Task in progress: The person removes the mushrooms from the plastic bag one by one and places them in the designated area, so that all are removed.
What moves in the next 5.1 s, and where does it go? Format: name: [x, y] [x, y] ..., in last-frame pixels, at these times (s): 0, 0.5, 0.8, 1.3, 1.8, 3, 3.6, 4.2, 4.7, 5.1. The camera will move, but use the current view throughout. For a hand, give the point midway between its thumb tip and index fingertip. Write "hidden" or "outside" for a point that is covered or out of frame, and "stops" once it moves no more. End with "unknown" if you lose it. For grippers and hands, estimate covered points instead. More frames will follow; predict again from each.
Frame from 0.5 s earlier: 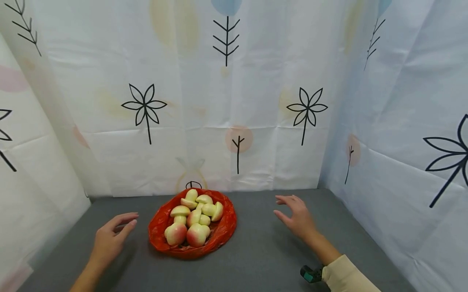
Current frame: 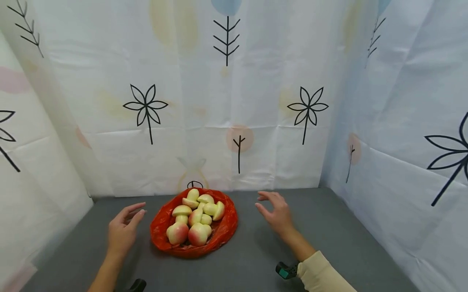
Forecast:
red-capped toy mushroom: [199, 234] [199, 234] [199, 234] [199, 234] [199, 234] [197, 236] [199, 236] [202, 231] [217, 221] [232, 217]
left hand: [140, 207] [146, 201] [153, 206] [156, 211] [160, 217] [161, 223] stops
right hand: [256, 200] [241, 198] [232, 199] [224, 206] [211, 220] [192, 237] [194, 238] [199, 232] [215, 223] [230, 219]

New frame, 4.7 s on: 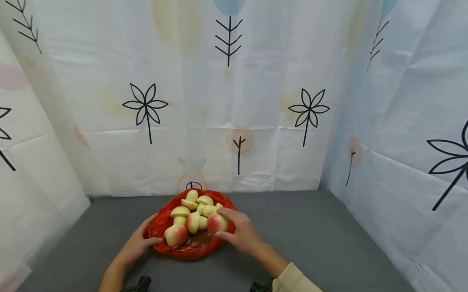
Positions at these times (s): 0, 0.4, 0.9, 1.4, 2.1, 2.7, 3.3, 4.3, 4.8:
red-capped toy mushroom: [217, 223] [232, 219] [239, 223] [245, 219] [246, 210] [246, 201] [243, 197] stops
right hand: [214, 225] [230, 221] [237, 224] [242, 220] [242, 210] [242, 201] [240, 196] [242, 194] [235, 194]

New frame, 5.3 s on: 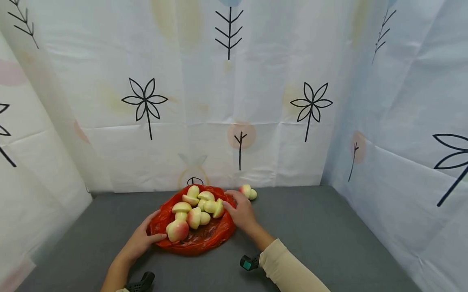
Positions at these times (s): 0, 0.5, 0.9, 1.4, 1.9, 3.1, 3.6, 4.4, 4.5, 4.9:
cream toy mushroom: [215, 208] [215, 208] [213, 208] [213, 208] [214, 209] [234, 207] [247, 211] [257, 213] stops
right hand: [222, 198] [211, 205] [209, 209] [210, 211] [212, 212] [231, 210] [245, 214] [256, 217] [256, 218] [260, 219]

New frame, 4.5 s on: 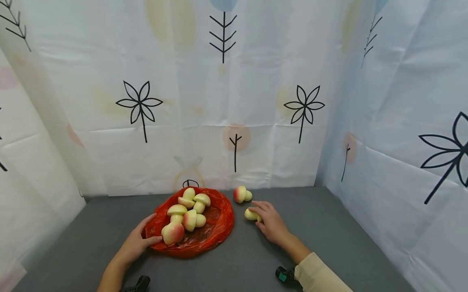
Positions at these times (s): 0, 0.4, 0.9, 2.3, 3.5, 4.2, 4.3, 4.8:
cream toy mushroom: [253, 214] [255, 216] [260, 215] [264, 199] [260, 193] stops
right hand: [251, 219] [255, 220] [254, 220] [261, 199] [258, 193] [256, 192] [256, 191] [246, 189]

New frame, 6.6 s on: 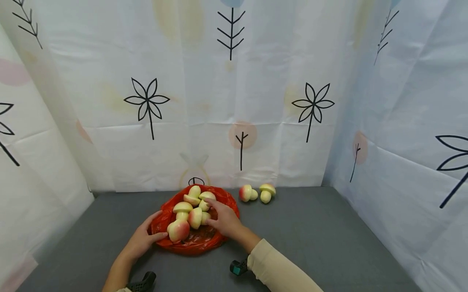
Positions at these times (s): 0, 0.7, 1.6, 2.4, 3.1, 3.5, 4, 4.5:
pink-tipped cream toy mushroom: [199, 218] [199, 218] [204, 211] [217, 198] [239, 188] [252, 188] [266, 189] [279, 189]
right hand: [203, 211] [199, 216] [204, 211] [219, 199] [239, 190] [253, 190] [268, 190] [280, 191]

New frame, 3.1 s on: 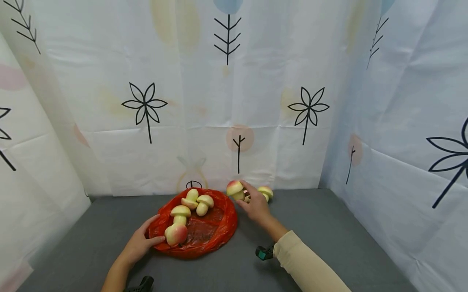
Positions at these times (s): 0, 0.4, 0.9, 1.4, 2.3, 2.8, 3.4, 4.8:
pink-tipped cream toy mushroom: [236, 191] [249, 190] [263, 191] [276, 191] [281, 197] [281, 196] stops
right hand: [237, 192] [250, 192] [265, 192] [277, 193] [282, 198] [283, 196] [286, 193] [263, 191]

